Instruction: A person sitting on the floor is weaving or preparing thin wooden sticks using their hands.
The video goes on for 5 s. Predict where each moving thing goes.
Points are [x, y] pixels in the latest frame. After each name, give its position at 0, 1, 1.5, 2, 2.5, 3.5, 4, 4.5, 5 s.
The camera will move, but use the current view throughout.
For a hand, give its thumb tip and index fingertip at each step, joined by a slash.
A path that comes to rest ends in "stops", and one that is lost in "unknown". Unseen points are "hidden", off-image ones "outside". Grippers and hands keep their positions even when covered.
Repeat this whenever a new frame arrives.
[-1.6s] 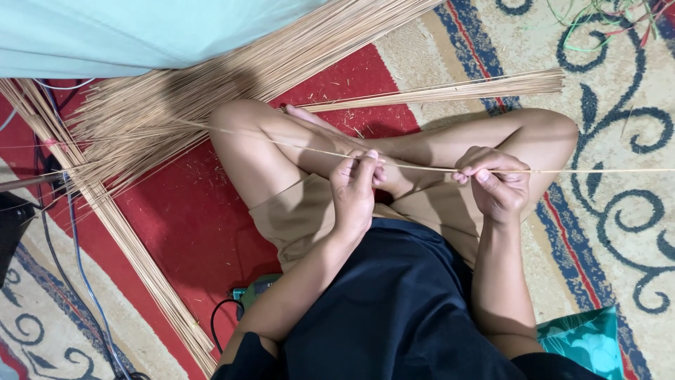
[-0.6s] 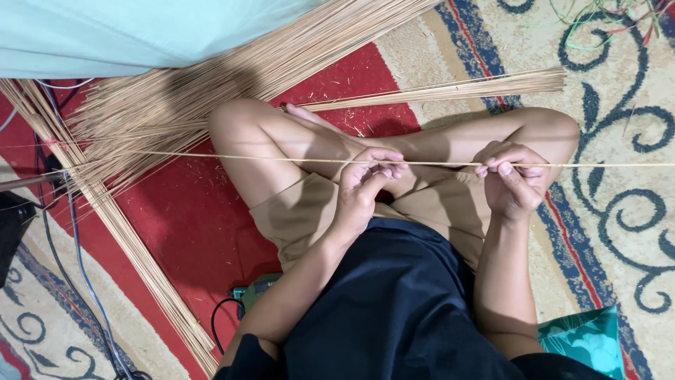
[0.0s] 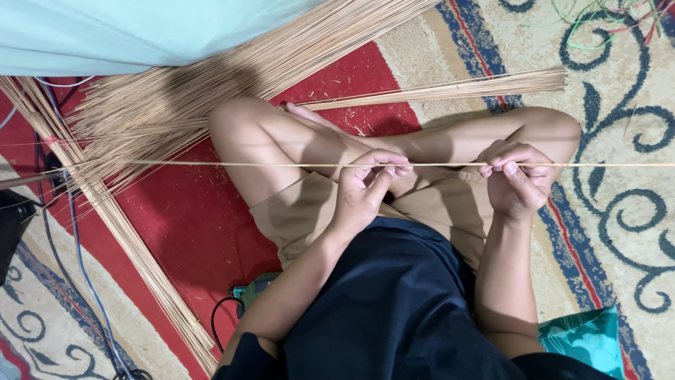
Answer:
left hand: [394, 167]/[405, 162] [375, 150]/[390, 153] [388, 163]/[390, 155] [367, 149]/[373, 156] [351, 142]/[361, 148] [367, 159]/[380, 160] [365, 157]/[380, 155] [360, 156]/[372, 152] [364, 158]/[369, 151]

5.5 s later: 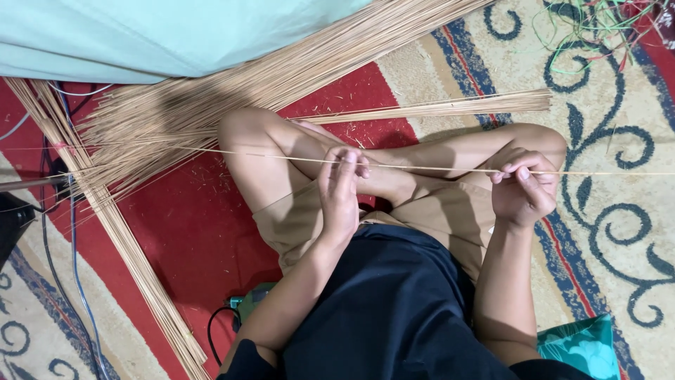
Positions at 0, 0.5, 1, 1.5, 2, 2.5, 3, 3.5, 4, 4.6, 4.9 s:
long thin wooden stick: [454, 169] [461, 178] [462, 176] [465, 177] [475, 180] [474, 180] [477, 177] [481, 177] [481, 180] [470, 175] [477, 174]
left hand: [349, 155]/[356, 157] [389, 164]/[388, 169] [388, 164]/[393, 164] [392, 165]/[398, 168] [379, 163]/[393, 176] [378, 163]/[386, 179] [397, 179]/[395, 179] [397, 178]/[396, 175] [395, 177]/[395, 176] [403, 183]/[403, 183] [402, 182]/[406, 179]
right hand: [521, 169]/[509, 169] [433, 177]/[416, 177] [435, 175]/[419, 177] [443, 176]/[428, 177] [440, 180]/[425, 180] [438, 181]/[423, 182] [450, 180]/[435, 179] [449, 178]/[433, 179] [441, 180]/[427, 181] [456, 177]/[441, 178] [462, 177]/[447, 176]

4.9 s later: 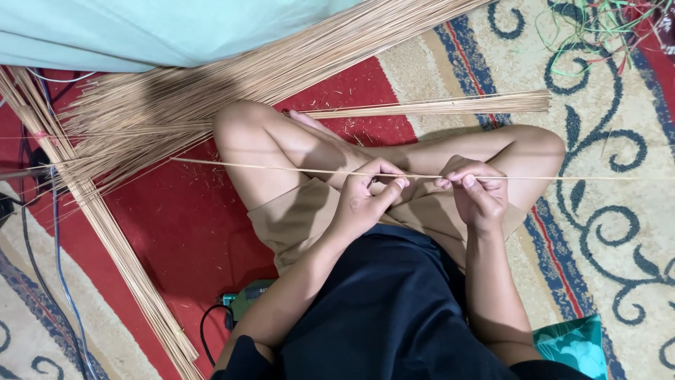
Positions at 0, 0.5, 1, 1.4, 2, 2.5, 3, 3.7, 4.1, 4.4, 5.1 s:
left hand: [404, 184]/[408, 181] [398, 177]/[399, 177] [395, 182]/[397, 181] [397, 183]/[401, 179] [401, 181]/[402, 178] [400, 177]/[403, 183] [398, 176]/[390, 147] [295, 140]/[310, 140] [268, 141]/[296, 139] [285, 140]/[299, 138] [342, 156]/[353, 154]
right hand: [464, 180]/[449, 179] [454, 184]/[436, 181] [448, 185]/[432, 184] [452, 185]/[436, 182] [455, 182]/[438, 180] [465, 180]/[449, 176] [468, 179]/[452, 175] [477, 180]/[460, 176] [480, 178]/[462, 174] [480, 177]/[463, 173] [469, 176]/[453, 170]

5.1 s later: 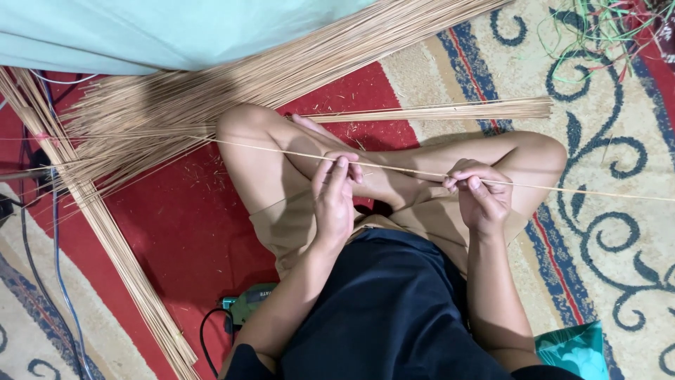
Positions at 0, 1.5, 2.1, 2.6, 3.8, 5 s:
long thin wooden stick: [485, 180] [310, 180] [347, 172] [351, 172] [360, 182] [359, 181]
left hand: [345, 161]/[356, 159] [379, 175]/[394, 184] [361, 162]/[379, 172] [373, 162]/[386, 170] [408, 184]/[413, 180] [405, 190]/[411, 181]
right hand: [471, 181]/[455, 176] [448, 182]/[430, 181] [483, 170]/[467, 169] [501, 168]/[484, 165] [483, 182]/[463, 181] [478, 185]/[459, 184]

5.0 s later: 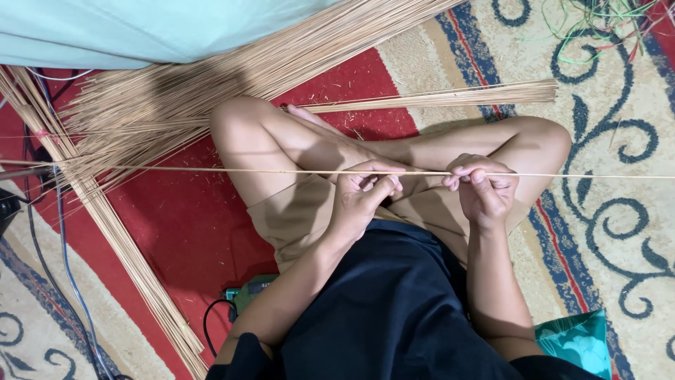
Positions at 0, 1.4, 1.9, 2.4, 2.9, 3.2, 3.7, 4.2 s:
right hand: [475, 173]/[456, 173] [468, 177]/[449, 177] [463, 176]/[445, 176] [465, 177]/[446, 177] [463, 178]/[444, 177] [468, 175]/[449, 175] [471, 171]/[454, 170] [459, 179]/[443, 180]

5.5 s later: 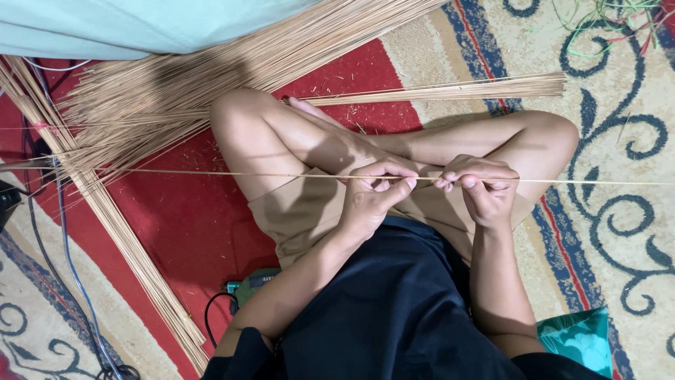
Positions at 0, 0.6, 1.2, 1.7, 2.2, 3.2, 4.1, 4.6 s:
long thin wooden stick: [359, 177] [358, 176] [358, 173] [359, 174] [355, 142] [342, 140] [303, 131] [307, 106]
left hand: [418, 182]/[416, 173] [394, 163]/[410, 175] [408, 178]/[410, 174] [408, 177]/[414, 169] [339, 140]/[346, 134] [340, 133]/[348, 132] [293, 124]/[304, 125] [281, 103]/[291, 106]
right hand: [461, 177]/[444, 179] [452, 179]/[437, 180] [455, 177]/[440, 178] [462, 174]/[447, 178] [584, 140]/[560, 140] [514, 139]/[499, 142] [508, 131]/[485, 127] [484, 105]/[485, 84]

